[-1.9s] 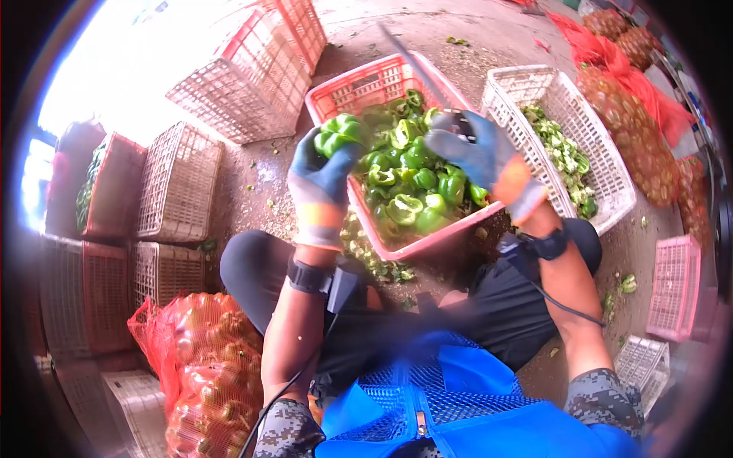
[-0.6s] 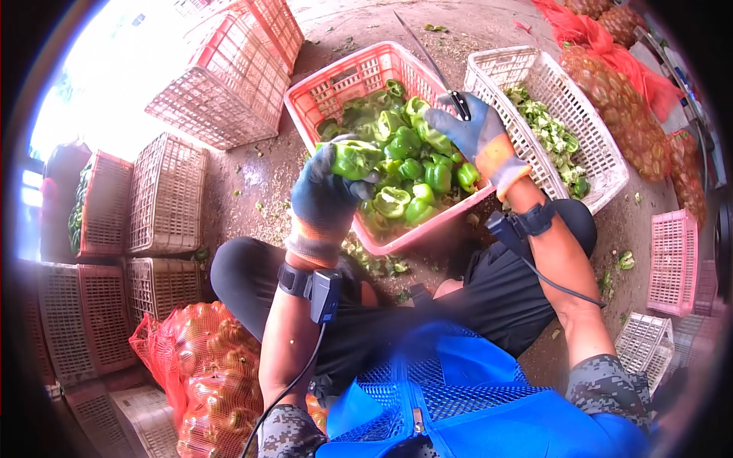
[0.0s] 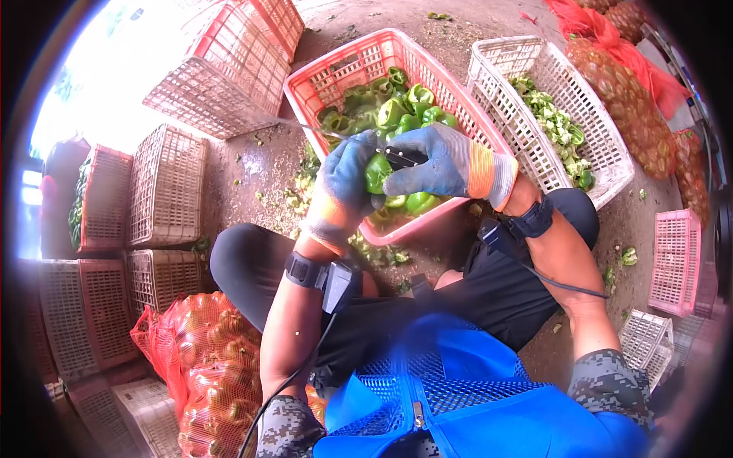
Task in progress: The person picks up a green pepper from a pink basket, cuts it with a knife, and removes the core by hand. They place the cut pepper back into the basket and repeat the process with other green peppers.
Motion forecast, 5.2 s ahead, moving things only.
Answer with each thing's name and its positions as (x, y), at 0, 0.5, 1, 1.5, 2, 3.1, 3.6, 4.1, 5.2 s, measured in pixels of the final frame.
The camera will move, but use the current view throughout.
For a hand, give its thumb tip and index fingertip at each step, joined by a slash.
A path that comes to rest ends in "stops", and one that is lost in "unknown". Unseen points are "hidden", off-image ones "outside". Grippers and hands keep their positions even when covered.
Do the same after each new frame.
long knife with black handle: (372, 149) (349, 107) (454, 57) (585, 86) (470, 62) (250, 130) (352, 133) (341, 140) (409, 58)
green bell pepper: (379, 173) (376, 156) (386, 143) hidden hidden hidden hidden hidden hidden
green bell pepper: hidden hidden hidden (257, 295) (295, 272) (226, 130) (319, 118) (292, 123) (343, 147)
left hand: (389, 174)/(376, 140) (379, 169)/(363, 135) (399, 138)/(394, 125) (203, 231)/(203, 221) (283, 266)/(277, 271) (222, 139)/(246, 108) (314, 125)/(329, 104) (273, 134)/(300, 116) (362, 161)/(351, 136)
right hand: (387, 189)/(393, 169) (378, 167)/(397, 152) (446, 98)/(454, 115) (559, 87)/(556, 97) (460, 91)/(454, 94) (316, 205)/(327, 178) (378, 172)/(393, 159) (359, 176)/(369, 164) (401, 113)/(415, 123)

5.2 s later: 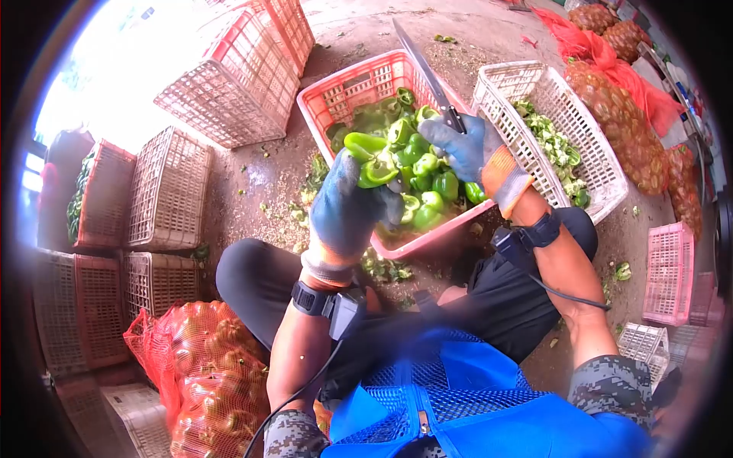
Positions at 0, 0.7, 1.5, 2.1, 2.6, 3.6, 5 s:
long knife with black handle: (431, 80) (382, 113) (407, 88) (551, 61) (559, 85) (417, 82) (417, 179)
green bell pepper: (370, 159) (391, 170) (387, 158) (414, 196) hidden hidden hidden
large green bell pepper: (320, 369) (320, 369) (320, 369) (320, 369) (320, 369) (224, 335) (375, 149)
left hand: (393, 172)/(381, 149) (384, 178)/(385, 157) (382, 175)/(388, 153) (414, 174)/(392, 130) (274, 340)/(266, 336) (206, 325)/(219, 319) (368, 155)/(368, 130)
right hand: (421, 132)/(431, 142) (404, 176)/(398, 178) (410, 171)/(412, 176) (521, 98)/(524, 110) (541, 103)/(542, 108) (416, 129)/(413, 131) (423, 203)/(429, 192)

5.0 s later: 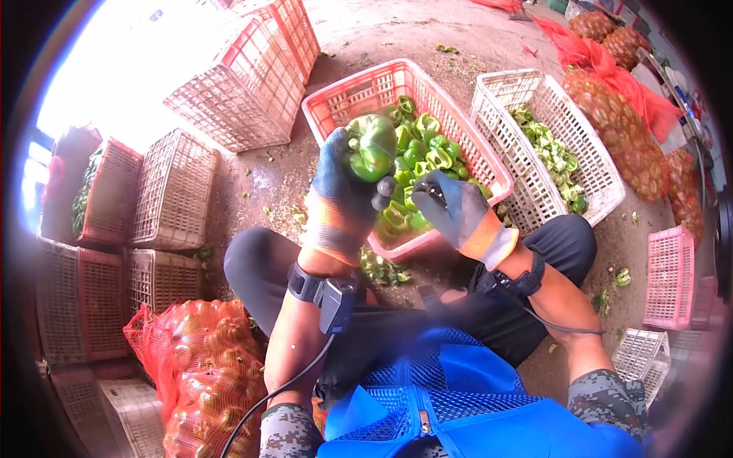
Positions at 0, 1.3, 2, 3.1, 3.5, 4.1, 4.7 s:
long knife with black handle: (412, 177) (469, 139) (369, 102) (410, 94) (381, 119) (382, 143) (394, 110)
large green bell pepper: (371, 147) (315, 156) (367, 177) (395, 183) (393, 183) (403, 197) (418, 202)
left hand: (365, 153)/(366, 131) (297, 150)/(330, 145) (346, 161)/(378, 161) (387, 182)/(398, 182) (387, 178)/(393, 185) (400, 191)/(396, 204) (411, 197)/(410, 199)
right hand: (417, 200)/(423, 190) (459, 174)/(462, 171) (395, 166)/(399, 163) (415, 169)/(401, 153) (404, 187)/(407, 157) (416, 173)/(413, 162) (433, 173)/(426, 170)

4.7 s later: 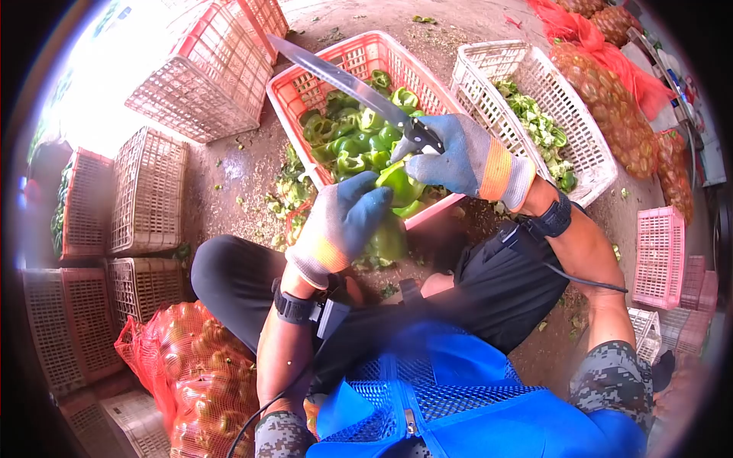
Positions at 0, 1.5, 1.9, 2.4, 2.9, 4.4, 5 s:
long knife with black handle: (361, 92) (379, 98) (352, 143) (343, 143) (335, 149) (306, 143) (343, 161)
large green bell pepper: (392, 208) (362, 170) (380, 188) (367, 184) (356, 182) (303, 190) (324, 204)
left hand: (385, 193)/(385, 193) (363, 174)/(367, 152) (388, 203)/(381, 170) (378, 181)/(371, 179) (365, 177)/(357, 176) (256, 168)/(322, 148) (352, 220)/(322, 162)
right hand: (410, 165)/(403, 160) (382, 179)/(400, 153) (388, 208)/(389, 160) (383, 207)/(391, 176) (378, 200)/(383, 171) (374, 185)/(379, 192) (422, 198)/(425, 200)

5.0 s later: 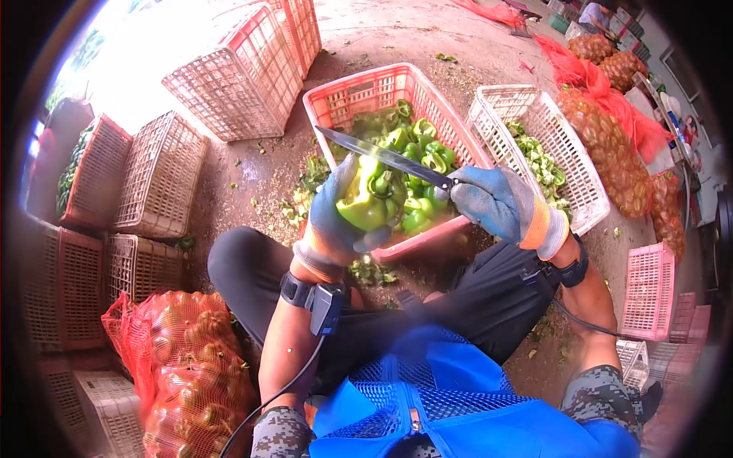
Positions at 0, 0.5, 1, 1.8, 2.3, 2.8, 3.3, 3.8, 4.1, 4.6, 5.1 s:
long knife with black handle: (395, 160) (391, 164) (377, 166) (370, 195) (347, 180) (355, 144) (385, 110) (375, 99) (404, 101) (428, 106) (462, 114)
large green bell pepper: (370, 195) (371, 197) (367, 196) (368, 185) (365, 180) (364, 178) (368, 172) (364, 179) (371, 180) (376, 180) (378, 186)
pale pepper core: hidden hidden hidden hidden hidden hidden hidden (386, 167) (411, 155) (416, 150) (429, 142)
left hand: (392, 211)/(373, 161) (382, 204)/(389, 171) (382, 208)/(375, 168) (386, 211)/(374, 167) (352, 173)/(368, 159) (362, 174)/(368, 162) (343, 160)/(349, 144) (348, 166)/(350, 148) (366, 171)/(354, 146) (375, 184)/(358, 150) (393, 191)/(382, 167)
right hand: (455, 195)/(455, 200) (439, 192)/(436, 217) (425, 197)/(429, 198) (422, 227)/(426, 203) (403, 210)/(404, 187) (399, 191)/(401, 191) (379, 181)/(400, 159) (393, 174)/(400, 168) (422, 147)/(408, 153) (426, 138)/(416, 147) (446, 134)/(432, 140)

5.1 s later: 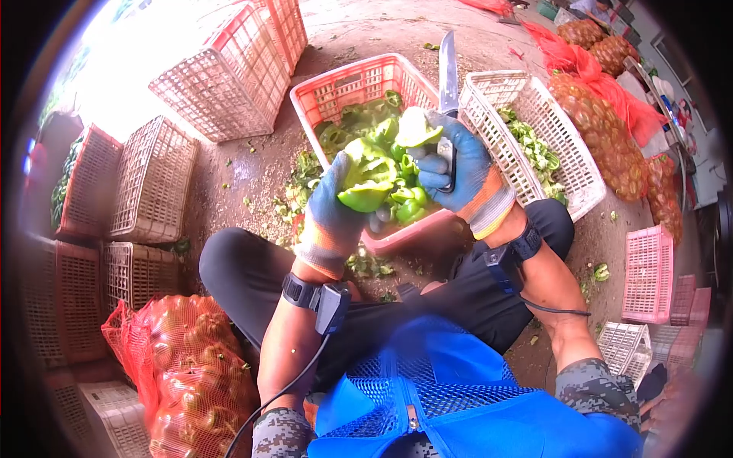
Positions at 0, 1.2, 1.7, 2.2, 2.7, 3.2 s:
long knife with black handle: (449, 97) (611, 119) (692, 157) (547, 85) (402, 132) (397, 49)
large green bell pepper: (366, 175) (392, 193) (394, 187) (408, 180) (422, 187) (405, 111)
pale pepper core: (417, 128) (570, 136) (658, 127) hidden hidden hidden
left hand: (381, 180)/(369, 156) (410, 212)/(405, 166) (416, 186)/(399, 157) (422, 198)/(420, 190) (424, 198)/(431, 168) (408, 140)/(410, 137)
right hand: (433, 119)/(419, 126) (589, 139)/(575, 139) (665, 132)/(660, 129) (540, 109)/(537, 112) (426, 181)/(428, 169) (406, 112)/(403, 114)

